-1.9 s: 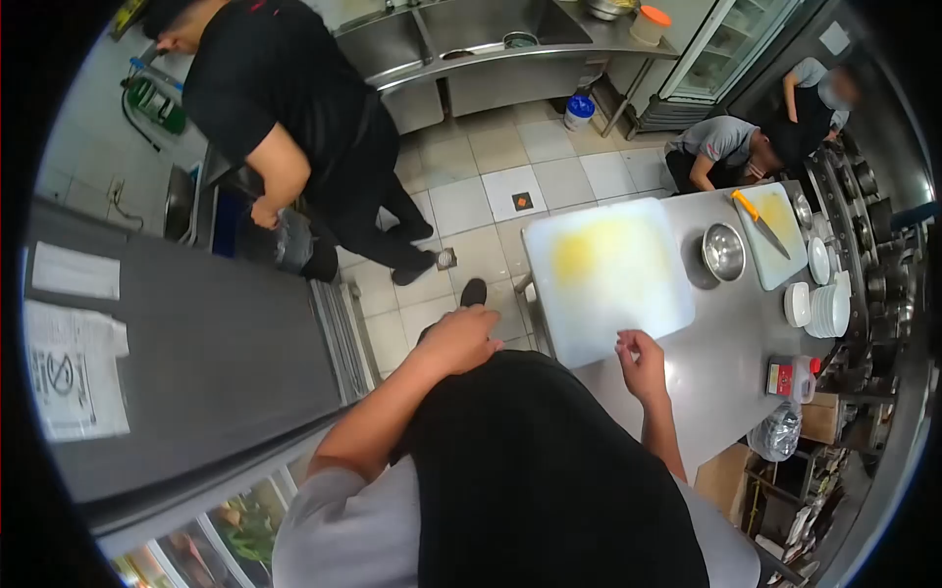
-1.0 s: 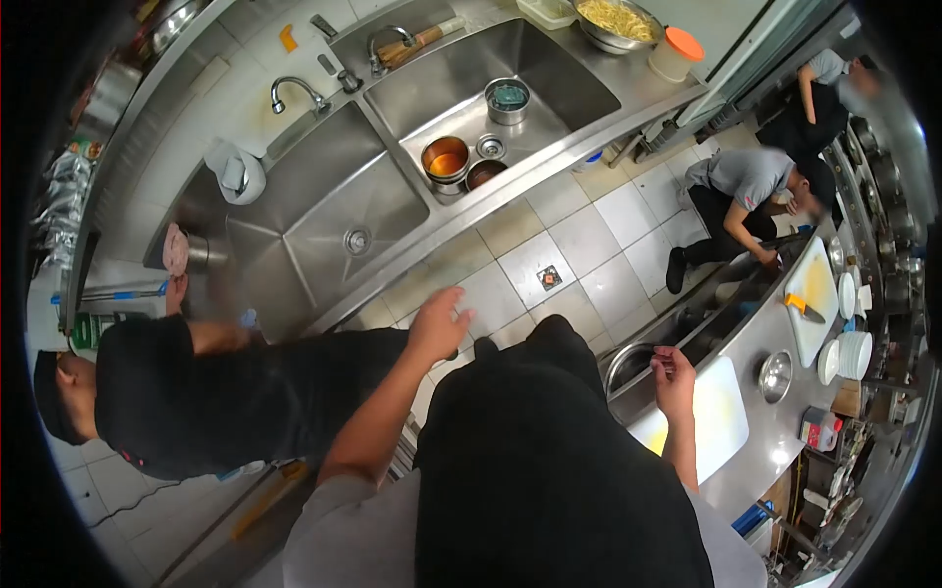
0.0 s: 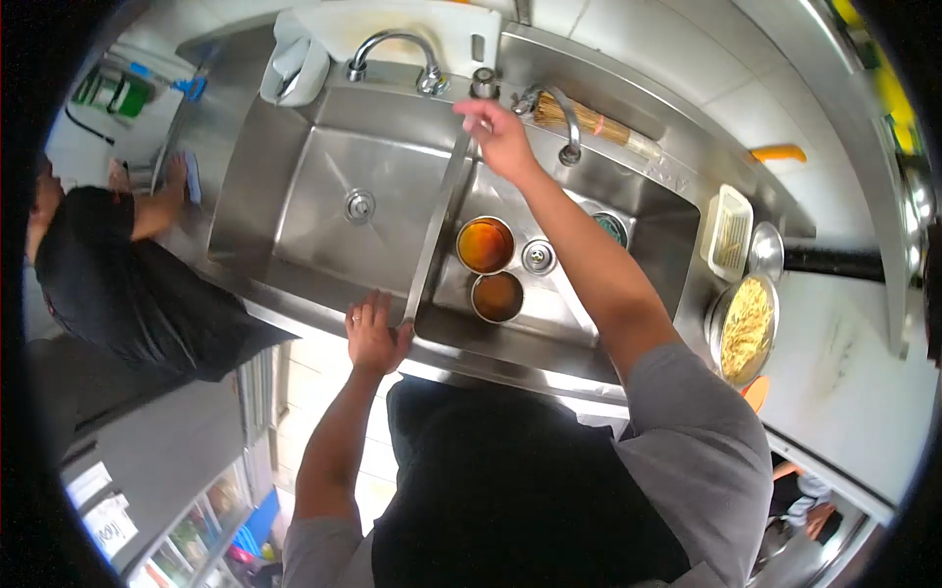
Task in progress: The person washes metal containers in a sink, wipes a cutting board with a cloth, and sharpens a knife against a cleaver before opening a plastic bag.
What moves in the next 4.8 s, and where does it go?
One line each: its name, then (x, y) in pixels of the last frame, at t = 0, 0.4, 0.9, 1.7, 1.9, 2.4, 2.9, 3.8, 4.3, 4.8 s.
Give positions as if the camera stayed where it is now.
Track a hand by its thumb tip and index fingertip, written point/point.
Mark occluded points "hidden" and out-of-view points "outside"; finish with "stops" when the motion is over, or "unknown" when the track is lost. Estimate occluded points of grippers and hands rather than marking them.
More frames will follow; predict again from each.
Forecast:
small steel container: (484, 244) (484, 244) (520, 220) (527, 194) (533, 190) (542, 225) (530, 182) (597, 278) (595, 311) (555, 286)
green scouring sponge: (606, 228) (606, 228) (606, 228) (606, 228) (606, 228) (606, 228) (589, 250) (612, 283) (597, 293) (557, 320)
left hand: (405, 326)/(385, 294) (396, 325)/(383, 298) (397, 324)/(386, 299) (399, 327)/(391, 304) (464, 306)/(464, 272) (557, 175)/(554, 189) (549, 176)/(535, 169) (629, 257)/(609, 263) (628, 278)/(596, 292) (547, 259)/(543, 270)
right hand: (463, 127)/(464, 106) (534, 178)/(531, 180) (512, 252)/(515, 251) (537, 186)/(540, 189) (569, 174)/(564, 177) (591, 217)/(586, 219) (583, 270)/(585, 259) (629, 299)/(650, 283) (616, 302)/(616, 292) (587, 325)/(586, 316)

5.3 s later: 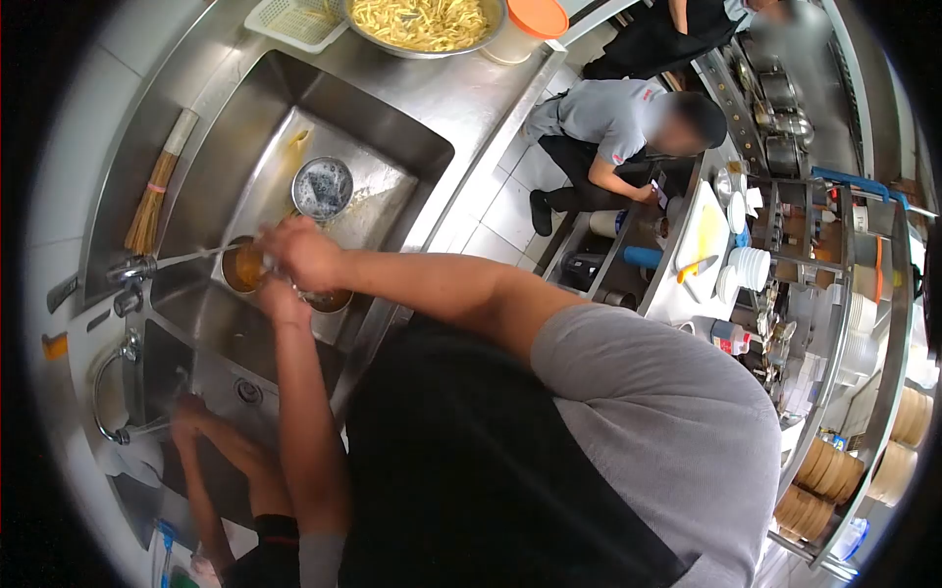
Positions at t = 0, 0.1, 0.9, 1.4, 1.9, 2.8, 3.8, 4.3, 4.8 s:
small steel container: (290, 273) (276, 275) (306, 297) (302, 285) (310, 274) (315, 284) (294, 281) (313, 262) (267, 214)
green scouring sponge: (274, 250) (270, 266) (275, 256) (340, 266) (309, 293) (337, 293) (304, 319) (331, 235) (279, 230)
left hand: (264, 263)/(274, 256) (255, 271)/(267, 259) (260, 309)/(276, 301) (284, 303)/(291, 285) (280, 282)/(266, 277) (281, 289)/(281, 267) (258, 302)/(267, 289) (321, 370)/(304, 377) (320, 378)/(317, 383)
right hand: (286, 280)/(259, 255) (299, 294)/(268, 286) (286, 263)/(274, 255) (309, 260)/(304, 265) (332, 326)/(306, 320) (358, 293)/(342, 303) (326, 344)/(303, 335) (335, 273)/(316, 260) (289, 218)/(283, 217)

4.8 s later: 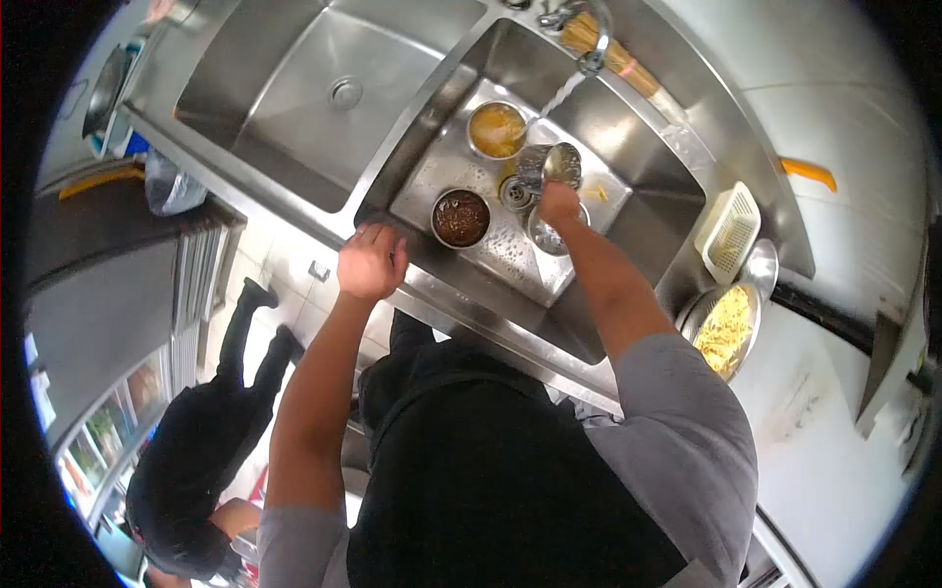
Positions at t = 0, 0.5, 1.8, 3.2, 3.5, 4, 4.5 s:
small steel container: (549, 168) (586, 195) stops
small steel container: (496, 129) (496, 129) (496, 129) (509, 172) (502, 147) (555, 147) (543, 136)
green scouring sponge: (534, 186) (533, 132) (512, 179) hidden (543, 191) (603, 190) (621, 183)
left hand: (401, 242)/(394, 236) (394, 236)/(391, 232) (393, 237)/(391, 232) (484, 150)/(478, 146) (501, 126)/(495, 107) (561, 100)/(549, 103) (515, 94)/(525, 111)
right hand: (545, 197)/(546, 188) (524, 132)/(545, 128) (511, 158)/(515, 165) (537, 202)/(536, 201) (538, 178)/(538, 182) (616, 174)/(599, 166) (614, 198)/(635, 174)

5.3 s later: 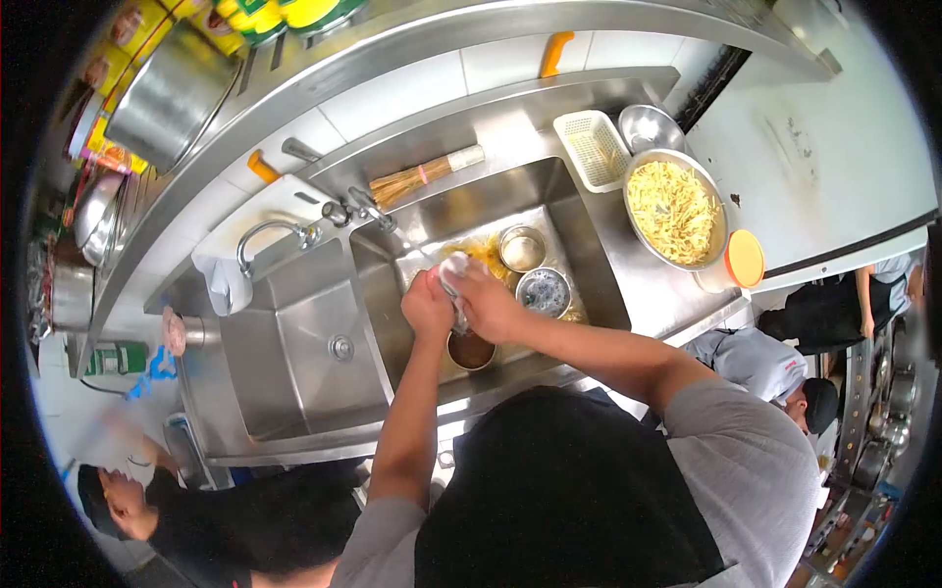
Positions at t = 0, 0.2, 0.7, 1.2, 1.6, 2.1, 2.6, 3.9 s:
small steel container: (456, 290) (466, 289) (457, 271) (445, 275) (459, 288) (455, 288) (487, 309) (511, 303)
green scouring sponge: (455, 266) (475, 245) (466, 287) (477, 244) (462, 239) (501, 284) (500, 302) (493, 312)
left hand: (437, 269)/(438, 275) (415, 273)/(430, 276) (445, 275)/(455, 269) (406, 291)/(419, 275) (408, 294)/(423, 282) (427, 279)/(445, 264) (473, 309)/(466, 281) (482, 290)/(493, 286)
right hand: (462, 298)/(450, 268) (482, 248)/(466, 237) (480, 308)/(458, 280) (489, 274)/(461, 258) (476, 266)/(455, 245) (489, 279)/(480, 268) (517, 352)/(497, 336) (494, 332)/(480, 306)

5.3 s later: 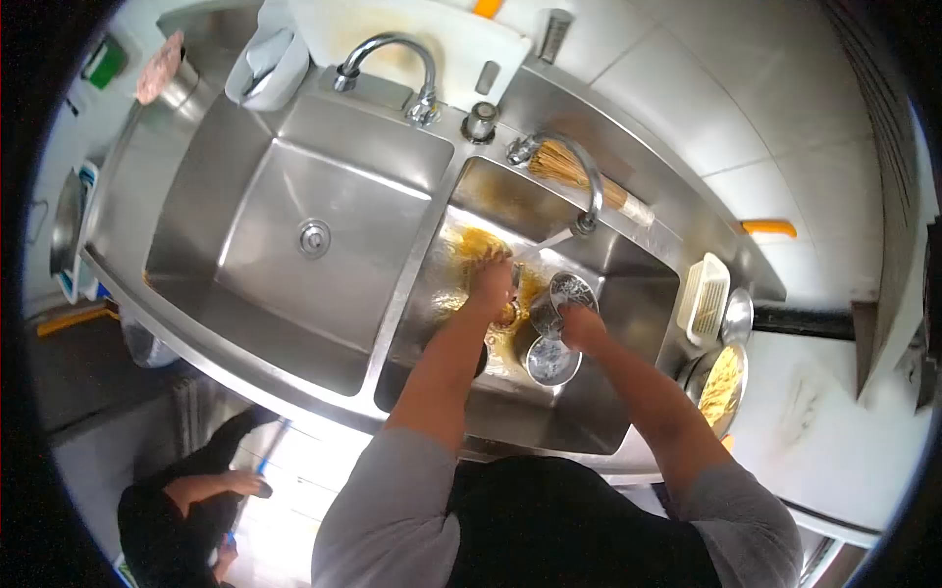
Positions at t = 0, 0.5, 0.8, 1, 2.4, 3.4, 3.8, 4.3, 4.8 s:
small steel container: (564, 303) (490, 316) stops
small steel container: (493, 276) (495, 243) (559, 272) (562, 283) (565, 300) (532, 337) (543, 339) (540, 368) (516, 382)
green scouring sponge: hidden (560, 280) (594, 345) (667, 350) (614, 392) (617, 369) (597, 371) (554, 387) (521, 398)
left hand: (515, 281)/(507, 251) (513, 263)/(512, 255) (527, 230)/(535, 245) (553, 254)/(558, 268) (536, 303)/(563, 297) (527, 337)/(551, 326) (570, 381)/(504, 324) (573, 412)/(531, 348) (529, 388)/(506, 346)
right hand: (568, 329)/(564, 314) (568, 294)/(572, 278) (600, 333)/(593, 326) (652, 359)/(662, 330) (593, 396)/(592, 388) (600, 370)/(605, 349) (572, 367)/(570, 352) (515, 426)/(508, 407) (520, 429)/(510, 408)

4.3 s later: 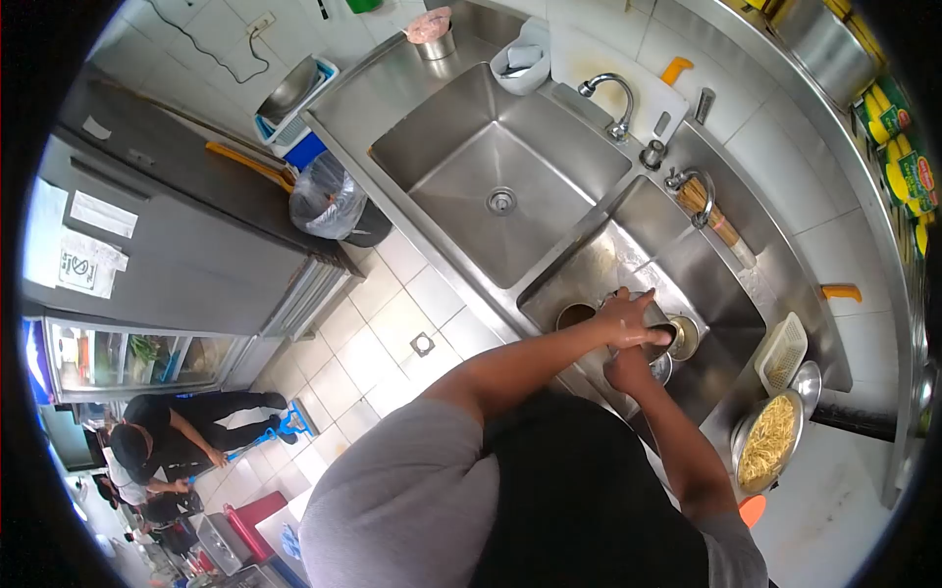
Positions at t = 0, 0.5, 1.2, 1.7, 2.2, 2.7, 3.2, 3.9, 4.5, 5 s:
small steel container: (645, 325) (628, 325) (643, 324) (652, 250) (694, 244) (679, 255) (683, 258) (666, 267) (689, 234) (670, 252)
green scouring sponge: (645, 325) (619, 333) (619, 328) (644, 354) (648, 357) stops
left hand: (661, 339)/(646, 292) (638, 310)/(630, 288) (646, 307)/(636, 292) (646, 241)/(630, 238) (689, 225)/(673, 212) (683, 264)/(685, 245) (701, 232)/(695, 233) (661, 221)/(666, 245) (687, 222)/(666, 210) (657, 268)/(660, 269)
right hand: (609, 362)/(611, 345) (612, 367)/(611, 349) (625, 353)/(627, 334) (651, 370)/(660, 350) (688, 229)/(682, 224) (683, 260)/(681, 254) (679, 252)/(682, 242) (690, 249)/(686, 247) (666, 226)/(659, 227) (696, 259)/(704, 230)

